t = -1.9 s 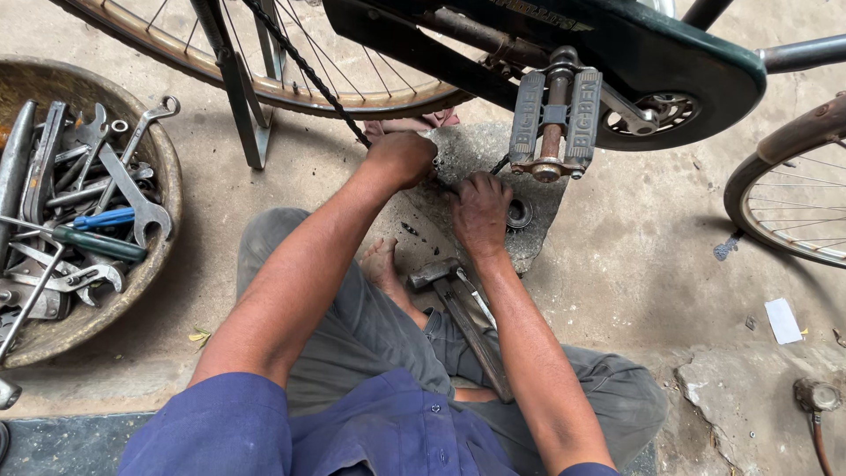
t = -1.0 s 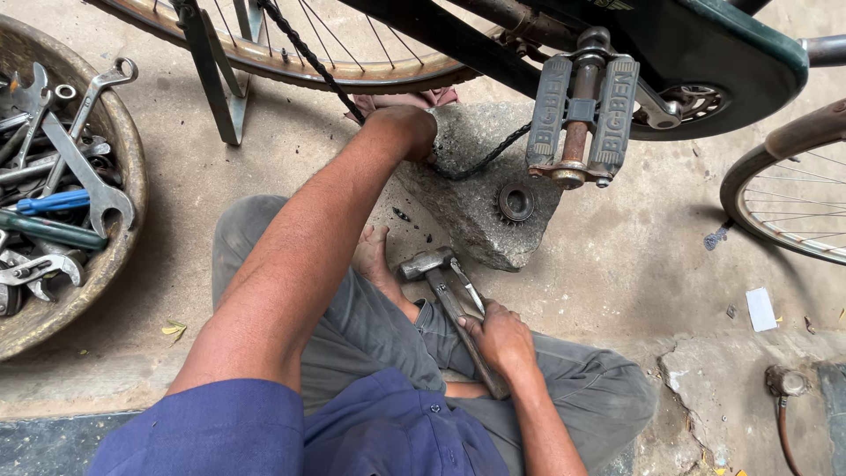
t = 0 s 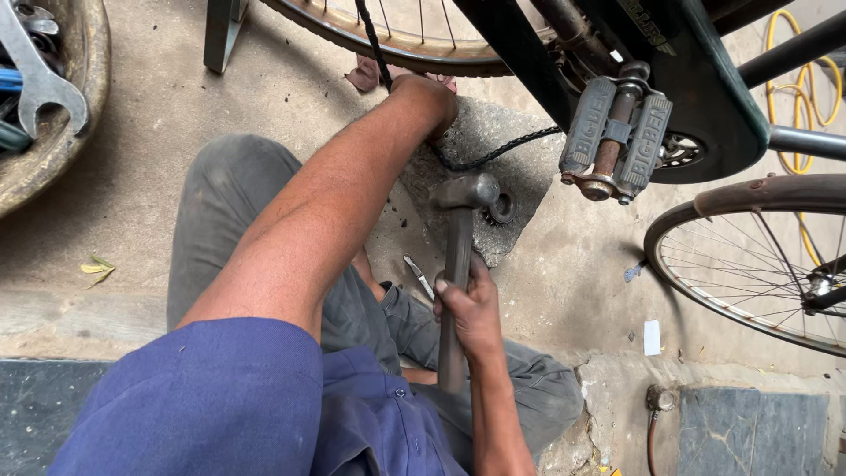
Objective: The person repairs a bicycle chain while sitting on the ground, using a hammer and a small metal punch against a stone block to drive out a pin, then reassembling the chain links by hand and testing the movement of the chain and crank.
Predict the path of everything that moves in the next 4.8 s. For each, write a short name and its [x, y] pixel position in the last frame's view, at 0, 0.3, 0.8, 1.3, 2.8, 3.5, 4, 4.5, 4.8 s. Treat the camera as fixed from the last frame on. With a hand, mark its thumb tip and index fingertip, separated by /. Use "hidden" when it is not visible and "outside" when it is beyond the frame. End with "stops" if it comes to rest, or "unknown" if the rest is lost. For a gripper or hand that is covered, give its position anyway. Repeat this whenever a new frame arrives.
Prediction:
hammer with wooden handle: [459, 251] [460, 227] [450, 225] [447, 229] [432, 294] stops
black bicycle chain: [449, 167] [442, 165] [435, 159] [436, 164] [459, 150] [457, 130] [458, 149] stops
left hand: [430, 142]/[433, 119] [432, 149]/[429, 125] [433, 142]/[433, 125] [436, 141]/[436, 127] [447, 99]/[440, 101] [450, 96]/[431, 94] [447, 96]/[432, 101] [447, 100]/[435, 106] [449, 99]/[438, 106]
right hand: [439, 287]/[449, 256] [442, 251]/[469, 215] [435, 249]/[461, 215] [432, 258]/[449, 224] [464, 171]/[472, 161] [467, 137]/[462, 126] [481, 152]/[488, 147] [464, 165]/[478, 151] [470, 164]/[485, 149]

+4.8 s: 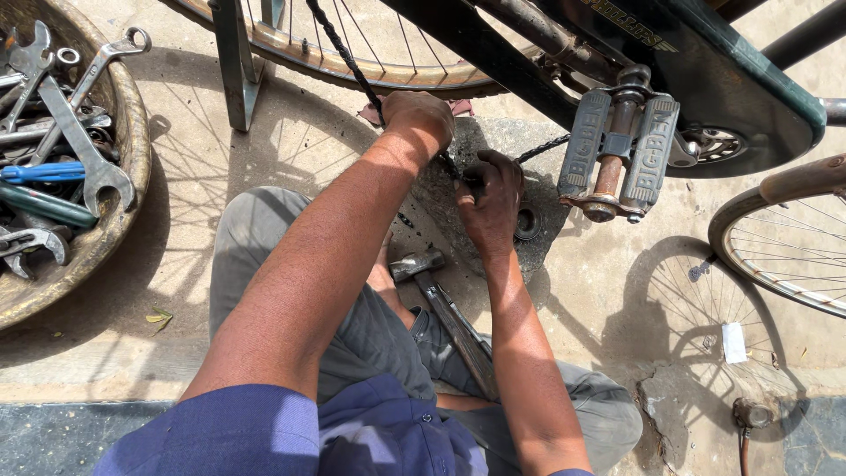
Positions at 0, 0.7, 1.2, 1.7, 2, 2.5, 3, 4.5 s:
hammer with wooden handle: [447, 315] [447, 315] [447, 315] [442, 308] [478, 282] [484, 242] [435, 328] [444, 297]
left hand: [435, 126]/[426, 134] [432, 129]/[425, 135] [425, 132]/[423, 134] [422, 137]/[421, 136] [423, 137]/[424, 130] [431, 130]/[427, 129] [429, 136]/[424, 134] [440, 131]/[452, 129]
right hand: [462, 186]/[474, 169] [451, 187]/[467, 172] [455, 287]/[472, 281] [445, 333]/[459, 320] [463, 313]/[475, 294] [470, 256]/[494, 232] [426, 334]/[428, 329] [444, 204]/[446, 186]

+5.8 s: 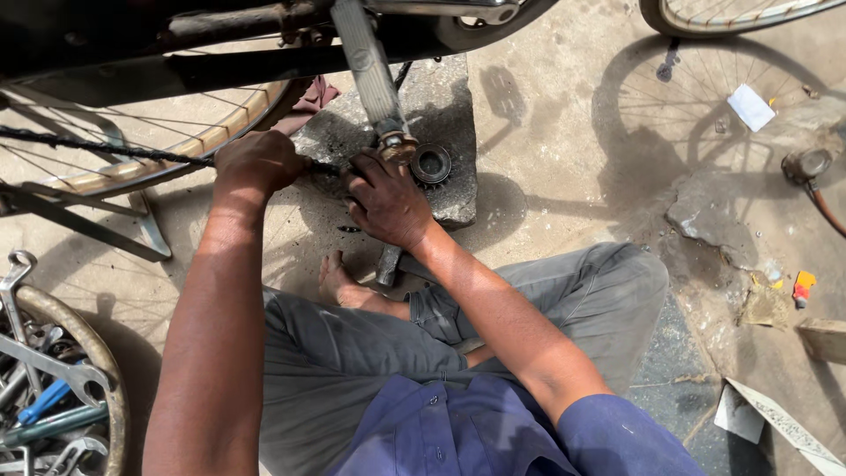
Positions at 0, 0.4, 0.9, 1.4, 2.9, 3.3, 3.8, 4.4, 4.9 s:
black bicycle chain: [322, 167] [318, 164] [322, 156] [317, 161] [323, 180] [313, 186] [306, 172] [299, 177] [310, 176]
left hand: [310, 159]/[288, 160] [299, 154]/[279, 161] [256, 203]/[251, 196] [275, 151]/[272, 145] [287, 203]/[268, 192] [272, 206]/[261, 198] [285, 201]/[251, 168] [271, 187]/[264, 179] [270, 193]/[271, 191]
right hand: [351, 204]/[348, 174] [347, 196]/[346, 173] [346, 188]/[341, 164] [347, 190]/[345, 168] [346, 210]/[344, 182] [342, 217]/[338, 191] [334, 201]/[328, 179] [333, 203]/[328, 181] [340, 208]/[335, 182]

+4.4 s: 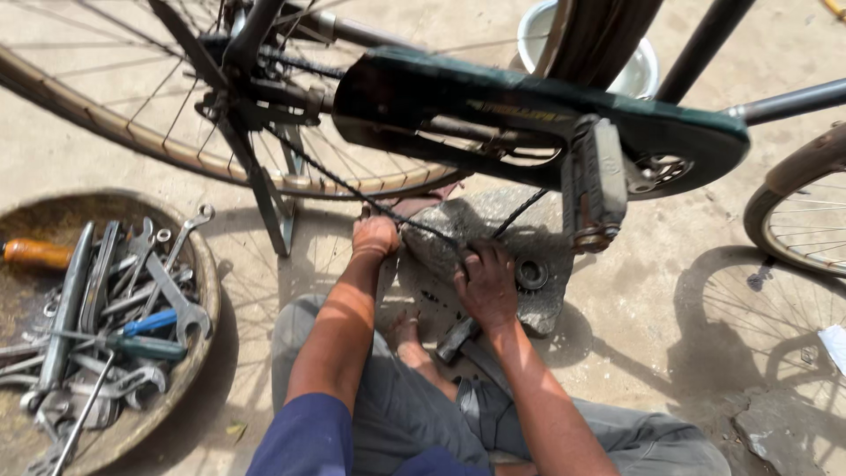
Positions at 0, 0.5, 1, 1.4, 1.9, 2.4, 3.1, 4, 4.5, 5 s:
black bicycle chain: [443, 238] [449, 240] [450, 241] [449, 239] [438, 239] [429, 253] [444, 249] stops
left hand: [393, 233]/[388, 225] [390, 238]/[389, 236] [392, 242]/[388, 237] [386, 231]/[381, 229] [416, 255]/[416, 247] [427, 253]/[425, 246] [418, 245]/[419, 233] [438, 235]/[432, 219] [440, 238]/[424, 223] [436, 238]/[418, 229]
right hand: [459, 267]/[465, 249] [460, 273]/[466, 252] [460, 277]/[468, 255] [460, 276]/[468, 254] [449, 275]/[460, 254] [450, 280]/[452, 267] [449, 276]/[457, 261] [449, 277]/[453, 258] stops

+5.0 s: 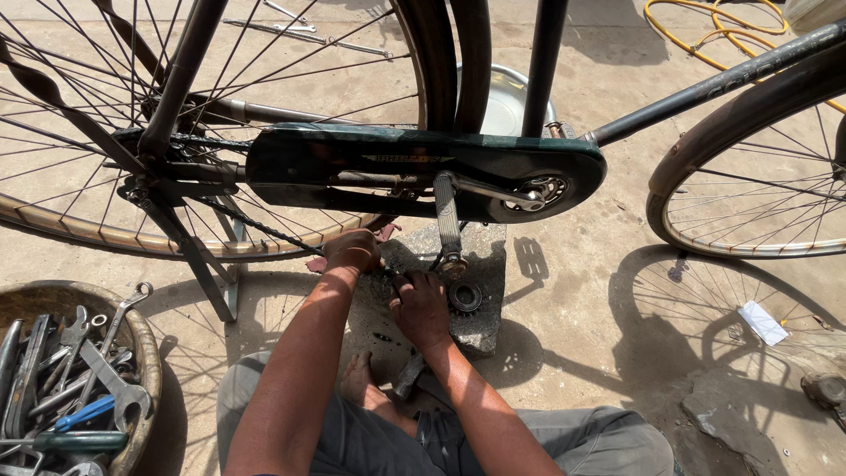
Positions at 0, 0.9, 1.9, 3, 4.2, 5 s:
black bicycle chain: [389, 272] [400, 247] [394, 245] [389, 242] [402, 258] [411, 254]
left hand: [384, 263]/[366, 257] [384, 216]/[367, 220] [376, 225]/[366, 224] [384, 229]/[369, 228] [396, 248]/[384, 233] [393, 231]/[396, 229]
right hand: [397, 298]/[397, 281] [415, 245]/[416, 235] [409, 242]/[410, 238] [399, 253]/[400, 240] [402, 273]/[410, 251] [416, 275]/[424, 251]

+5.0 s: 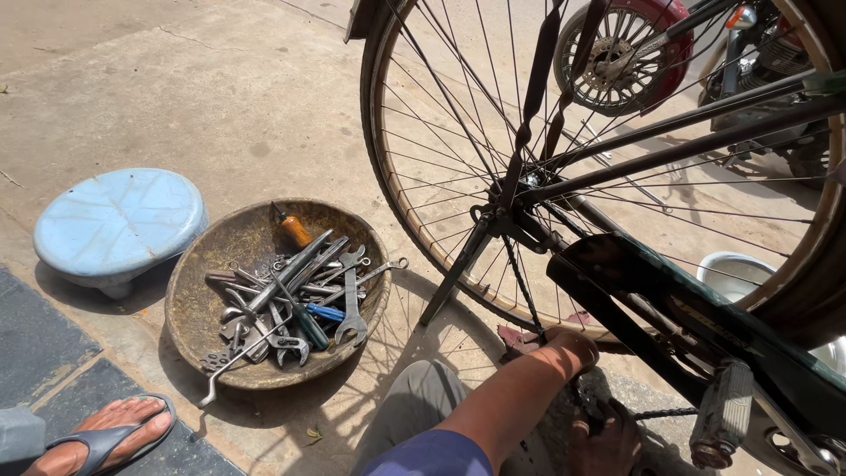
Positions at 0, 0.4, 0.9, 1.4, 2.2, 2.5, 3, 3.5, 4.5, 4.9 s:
hammer with wooden handle: hidden hidden outside outside [615, 423] [597, 442] outside outside outside [565, 463]
black bicycle chain: [582, 397] [586, 407] [585, 411] [585, 402] [587, 393] [578, 387] [585, 388] [589, 392] [577, 376] [582, 381]
left hand: [576, 362]/[578, 362] [581, 366]/[584, 363] [580, 381]/[584, 360] [571, 354]/[572, 351] [579, 339]/[585, 343] [579, 343]/[583, 344] [569, 332]/[567, 335] [575, 335]/[568, 341] [564, 339]/[549, 326] [568, 328]/[563, 332]
right hand: [578, 419]/[602, 406] [621, 434]/[641, 429] outside outside [592, 471]/[632, 432] [584, 471]/[614, 438] outside [567, 398]/[579, 394] outside outside/[576, 453]

